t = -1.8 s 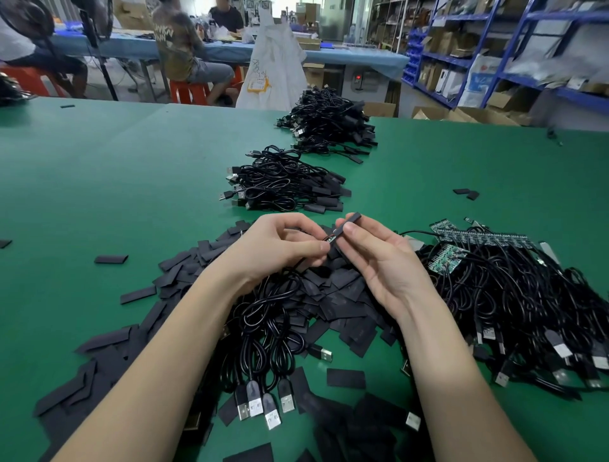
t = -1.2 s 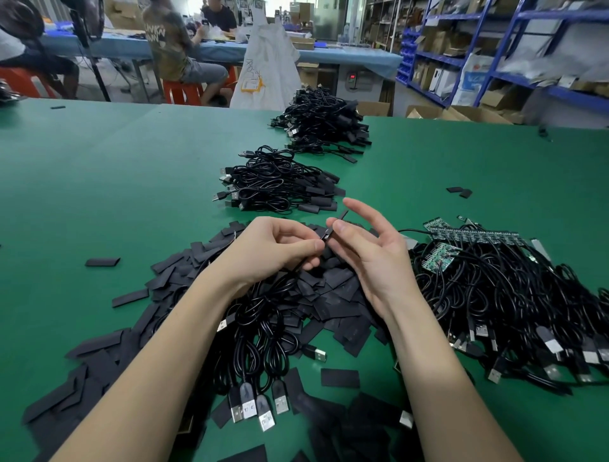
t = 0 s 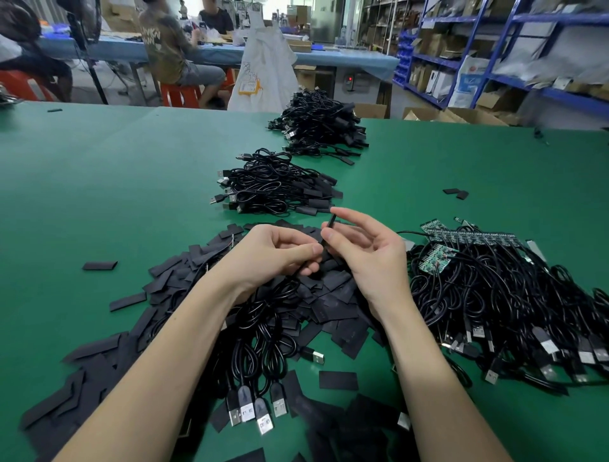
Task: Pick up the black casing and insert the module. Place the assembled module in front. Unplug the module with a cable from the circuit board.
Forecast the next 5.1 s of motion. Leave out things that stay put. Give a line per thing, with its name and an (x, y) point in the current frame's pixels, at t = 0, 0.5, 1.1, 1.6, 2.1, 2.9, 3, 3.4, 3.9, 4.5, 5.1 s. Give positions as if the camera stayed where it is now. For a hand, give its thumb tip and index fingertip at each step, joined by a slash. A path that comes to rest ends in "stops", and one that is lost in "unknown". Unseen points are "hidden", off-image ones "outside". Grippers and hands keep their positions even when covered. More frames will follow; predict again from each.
black USB cable with module: (274, 296) (275, 293) (262, 264) (256, 148) hidden hidden hidden hidden hidden hidden hidden
flat black casing: (329, 227) (326, 225) (315, 200) (329, 166) (329, 178) hidden hidden hidden hidden hidden hidden
green circuit board strip with cables: hidden hidden hidden (261, 259) (261, 259) (259, 264) (264, 259) (269, 253) (275, 247) (270, 248) (262, 271)
left hand: (319, 251)/(321, 254) (318, 254)/(317, 251) (308, 220)/(306, 224) (308, 154)/(319, 157) (318, 168)/(316, 158) (273, 218)/(254, 246) (279, 204)/(257, 241) (290, 190)/(277, 238) (305, 222)/(291, 235) (292, 230)/(300, 234) (305, 242)/(301, 238)
right hand: (322, 233)/(329, 210) (318, 231)/(332, 199) (361, 208)/(366, 196) (366, 216)/(359, 209) (360, 220)/(353, 215) (289, 245)/(289, 247) (275, 249)/(280, 250) (281, 257)/(281, 253) (294, 248)/(294, 246) (294, 239)/(292, 237) (317, 241)/(309, 238)

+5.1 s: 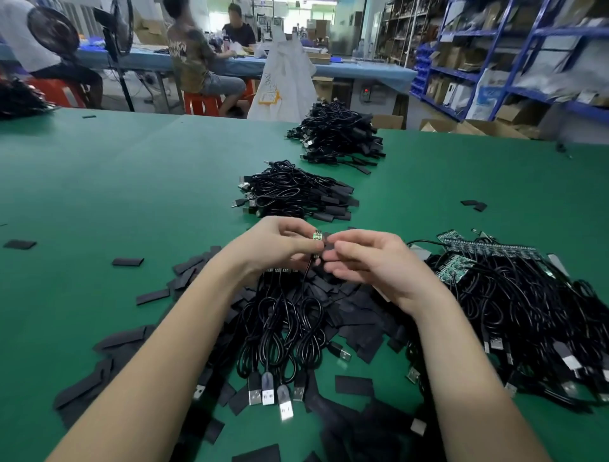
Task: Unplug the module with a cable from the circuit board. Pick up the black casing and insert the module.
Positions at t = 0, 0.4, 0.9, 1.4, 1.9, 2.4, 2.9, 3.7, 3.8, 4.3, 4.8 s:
black USB cable with module: (310, 312) (309, 319) (308, 318) (309, 318) (312, 316) (316, 316) (313, 315) (312, 322) (310, 322) (320, 314) (324, 304)
flat black casing: hidden hidden hidden (354, 238) (345, 232) (368, 229) (367, 230) (362, 237) (359, 238) (367, 232) (365, 231)
left hand: (323, 247)/(320, 243) (321, 249)/(318, 243) (324, 249)/(321, 245) (326, 250)/(323, 244) (332, 248)/(329, 238) (347, 247)/(342, 242) (348, 250)/(342, 244) (345, 256)/(338, 244) (344, 255)/(337, 243) (337, 264)/(335, 252) (346, 252)/(344, 244)
right hand: (335, 246)/(328, 243) (358, 238)/(328, 231) (351, 243)/(341, 241) (352, 241)/(356, 238) (338, 242)/(346, 236) (365, 234)/(364, 223) (364, 233)/(362, 221) (360, 240)/(353, 228) (358, 242)/(351, 229) (364, 234)/(362, 227) (362, 232)/(360, 227)

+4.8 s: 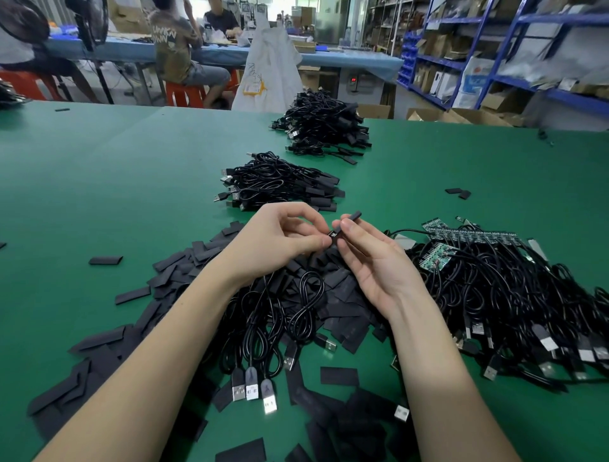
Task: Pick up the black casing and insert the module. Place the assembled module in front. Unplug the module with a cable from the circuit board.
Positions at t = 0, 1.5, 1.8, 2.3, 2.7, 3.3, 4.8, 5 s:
green circuit board strip with cables: (265, 260) (265, 260) (265, 260) (265, 260) (265, 260) (265, 260) (288, 245) (282, 240)
black USB cable with module: (307, 297) (312, 291) (321, 284) (269, 174) (249, 169) hidden hidden hidden
flat black casing: (347, 222) (346, 219) (359, 215) (375, 175) (325, 175) hidden hidden hidden
left hand: (328, 243)/(327, 236) (333, 238)/(325, 229) (336, 247)/(331, 248) (346, 167)/(344, 175) (309, 168)/(305, 165) (301, 212)/(296, 225) (304, 235)/(316, 236) (306, 234)/(312, 231)
right hand: (344, 223)/(342, 218) (348, 217)/(348, 203) (361, 210)/(363, 197) (397, 204)/(377, 205) (386, 207)/(365, 208) (369, 212)/(356, 212) (309, 241)/(303, 237) (315, 229)/(312, 228)

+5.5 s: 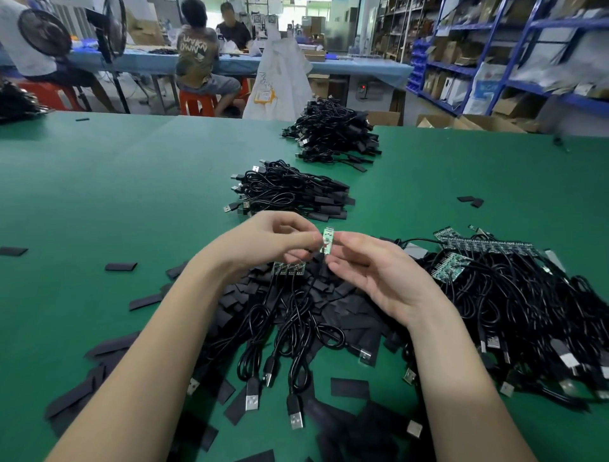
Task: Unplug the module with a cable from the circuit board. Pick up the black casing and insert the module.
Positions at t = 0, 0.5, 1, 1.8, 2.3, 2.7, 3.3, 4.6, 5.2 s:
flat black casing: hidden hidden (327, 251) (345, 242) (375, 229) (370, 233) (362, 236) (364, 231) (359, 228)
left hand: (321, 239)/(320, 241) (308, 244)/(301, 244) (315, 244)/(306, 243) (330, 247)/(332, 243) (346, 257)/(346, 252) (345, 258)/(348, 253) (340, 264)/(339, 250) (347, 251)/(341, 251) (346, 245)/(346, 252)
right hand: (338, 238)/(327, 239) (303, 278)/(302, 265) (334, 251)/(327, 251) (336, 246)/(338, 234) (376, 231)/(372, 223) (372, 236)/(365, 230) (362, 237)/(358, 233) (363, 230)/(358, 230) (357, 224)/(360, 211)

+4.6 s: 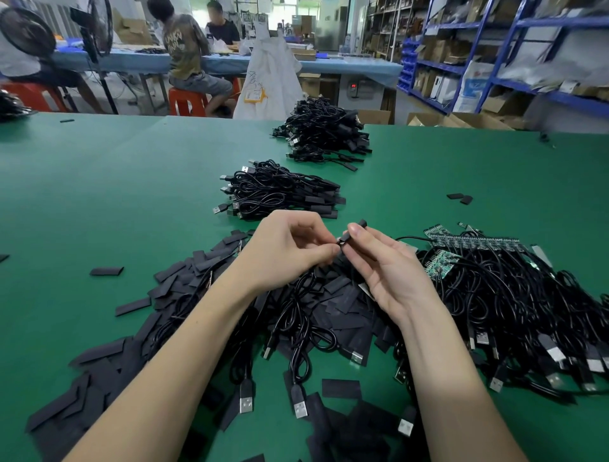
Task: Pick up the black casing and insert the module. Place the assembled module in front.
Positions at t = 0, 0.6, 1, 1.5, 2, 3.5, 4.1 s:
black USB cable with module: (290, 312) (291, 310) (290, 312) (292, 311) (327, 310) (238, 184) (251, 187)
flat black casing: (353, 231) (348, 227) (345, 229) (340, 227) (353, 191) (330, 139) hidden
left hand: (336, 251)/(330, 251) (335, 245)/(336, 252) (332, 247)/(332, 252) (330, 251)/(331, 251) (342, 228)/(346, 236) (309, 146)/(311, 148) (314, 171)/(307, 165)
right hand: (352, 229)/(347, 229) (346, 224)/(348, 210) (345, 226)/(345, 212) (335, 225)/(351, 199) (395, 204)/(367, 207) (334, 243)/(326, 262) (337, 249)/(329, 261)

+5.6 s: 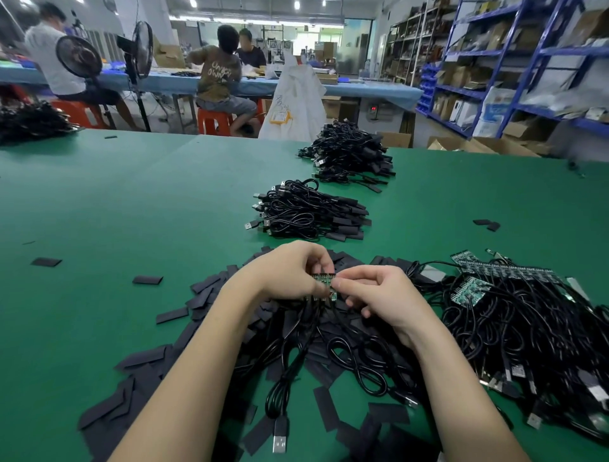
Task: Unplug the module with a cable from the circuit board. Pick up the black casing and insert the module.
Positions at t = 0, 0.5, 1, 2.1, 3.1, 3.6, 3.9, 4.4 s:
flat black casing: hidden hidden hidden hidden (410, 267) (373, 259) (374, 252) (388, 244)
left hand: (331, 292)/(331, 278) (341, 270)/(342, 264) (338, 269)/(341, 267) (343, 273)/(343, 260) (355, 272)/(348, 261) (359, 271)/(355, 262) (359, 270)/(357, 261) (365, 271)/(363, 263)
right hand: (330, 283)/(332, 284) (341, 276)/(337, 273) (340, 276)/(335, 271) (388, 259)/(382, 255) (405, 269)/(399, 262) (375, 257)/(375, 248) (367, 263)/(368, 244) (389, 248)/(380, 240)

